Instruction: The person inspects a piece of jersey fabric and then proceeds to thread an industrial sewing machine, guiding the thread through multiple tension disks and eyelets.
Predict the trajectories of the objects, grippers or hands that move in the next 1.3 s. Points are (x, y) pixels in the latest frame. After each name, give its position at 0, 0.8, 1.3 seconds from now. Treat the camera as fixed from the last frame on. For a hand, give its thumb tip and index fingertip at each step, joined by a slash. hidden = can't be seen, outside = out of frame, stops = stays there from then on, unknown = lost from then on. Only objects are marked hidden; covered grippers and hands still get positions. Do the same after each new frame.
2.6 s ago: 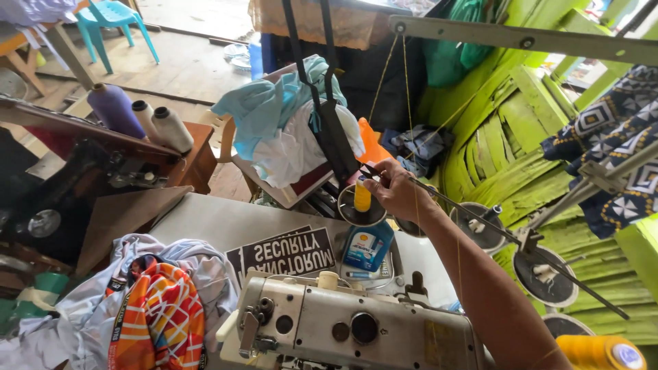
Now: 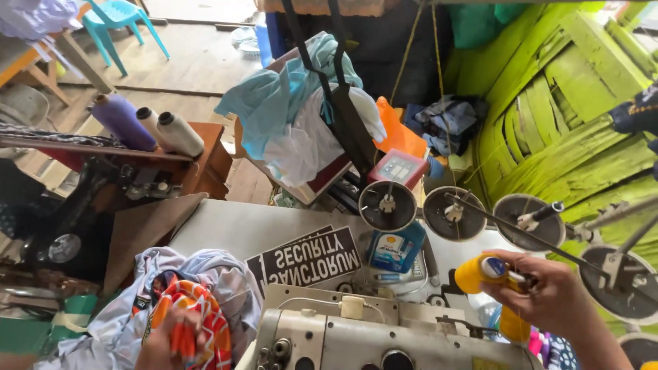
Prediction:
small yellow thread cone: (479, 272) (478, 286) (470, 282)
small yellow thread cone: (514, 321) (511, 312) (510, 308)
black thread snips: (524, 280) (515, 304) hidden
left hand: (185, 294)/(192, 310) (385, 246)/(386, 230) (381, 233)/(380, 212)
right hand: (489, 297)/(488, 257) (480, 311)/(487, 269) (485, 274)/(485, 281)

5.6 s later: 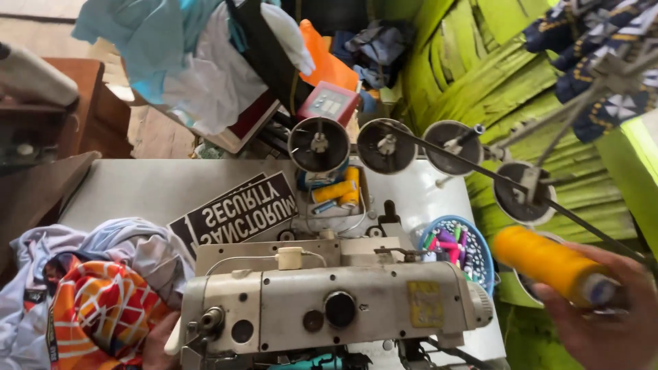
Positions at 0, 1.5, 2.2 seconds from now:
large yellow thread cone: (550, 265) (333, 213) (333, 213)
black thread snips: hidden (374, 210) (429, 217)
right hand: (538, 282)/(570, 252) (367, 223)/(360, 218) (415, 220)/(408, 212)

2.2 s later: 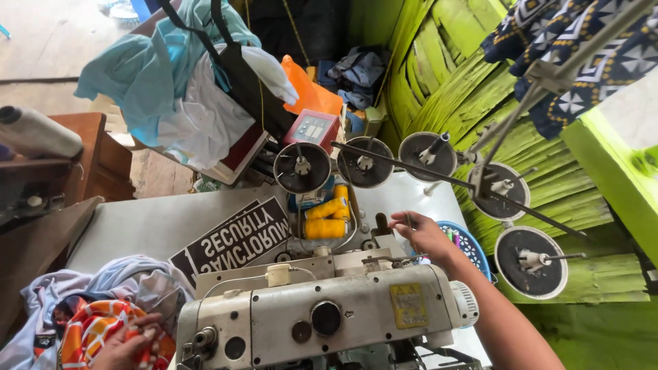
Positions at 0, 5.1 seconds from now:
left hand: (154, 331)/(164, 313) (357, 131)/(345, 144)

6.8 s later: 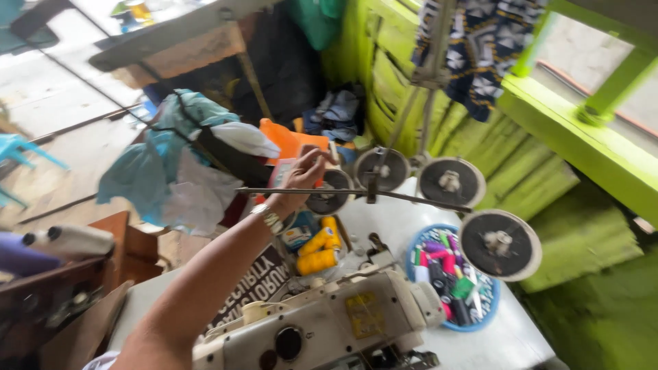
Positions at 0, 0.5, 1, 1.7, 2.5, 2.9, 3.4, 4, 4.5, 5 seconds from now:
black thread snips: hidden outside (452, 261) (564, 235) outside (499, 359) (512, 328) outside outside outside
orange thread spool: (314, 172) (323, 183) stops
orange thread spool: hidden (351, 217) (414, 238) (549, 217) (520, 241) stops
left hand: (324, 156)/(334, 160) (359, 203)/(362, 213) (414, 218)/(441, 221) (316, 271)/(330, 265) (148, 351)/(179, 328) outside outside outside unknown

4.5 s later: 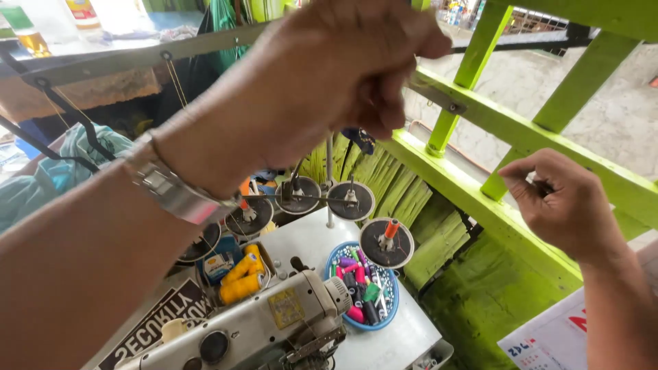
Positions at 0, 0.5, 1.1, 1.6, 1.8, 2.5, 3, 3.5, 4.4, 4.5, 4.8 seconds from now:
black thread snips: (541, 186) (497, 202) (501, 211) (493, 204) (499, 197) (493, 178) (495, 182) (495, 173) (511, 112) (524, 123) (479, 204)
thin yellow thread strand: hidden outside outside (373, 34) (393, 53) (448, 102) (446, 105) (446, 110) (458, 113) (460, 117) (429, 154)
left hand: (420, 30)/(439, 59) outside outside (414, 13)/(412, 24) (427, 90)/(426, 103) (443, 107)/(448, 121) (437, 112)/(446, 123) (440, 108)/(446, 122) (442, 111)/(448, 123) (436, 113)/(441, 128) (387, 183)/(393, 188)
right hand: (507, 183)/(503, 179) (466, 210)/(456, 203) (467, 218)/(458, 211) (456, 214)/(450, 209) (459, 205)/(454, 199) (457, 180)/(455, 174) (459, 186)/(457, 179) (464, 175)/(455, 166) (481, 101)/(473, 125) (495, 108)/(485, 139) (461, 190)/(449, 206)

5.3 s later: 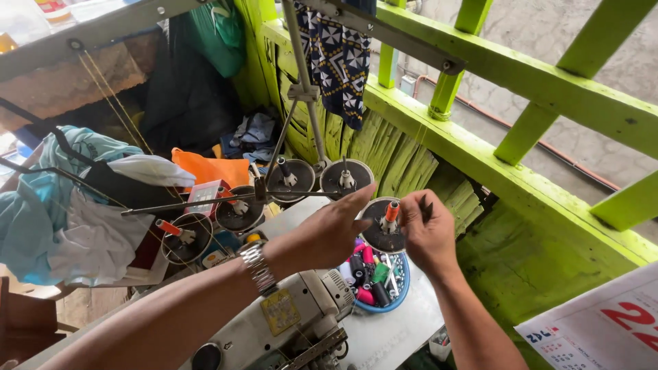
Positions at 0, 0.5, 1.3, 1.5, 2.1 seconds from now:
black thread snips: (426, 210) (410, 240) (464, 244) (428, 267) (457, 227)
thin yellow thread strand: (419, 144) (393, 193) (388, 199) (392, 199) (393, 203)
left hand: (365, 223)/(375, 187) (391, 196)/(404, 199) (377, 202)/(387, 209) (383, 204)/(392, 213) (402, 211)/(418, 199)
right hand: (405, 198)/(402, 213) (389, 229)/(382, 239) (439, 242)/(434, 231) (406, 263)/(408, 251) (428, 220)/(424, 222)

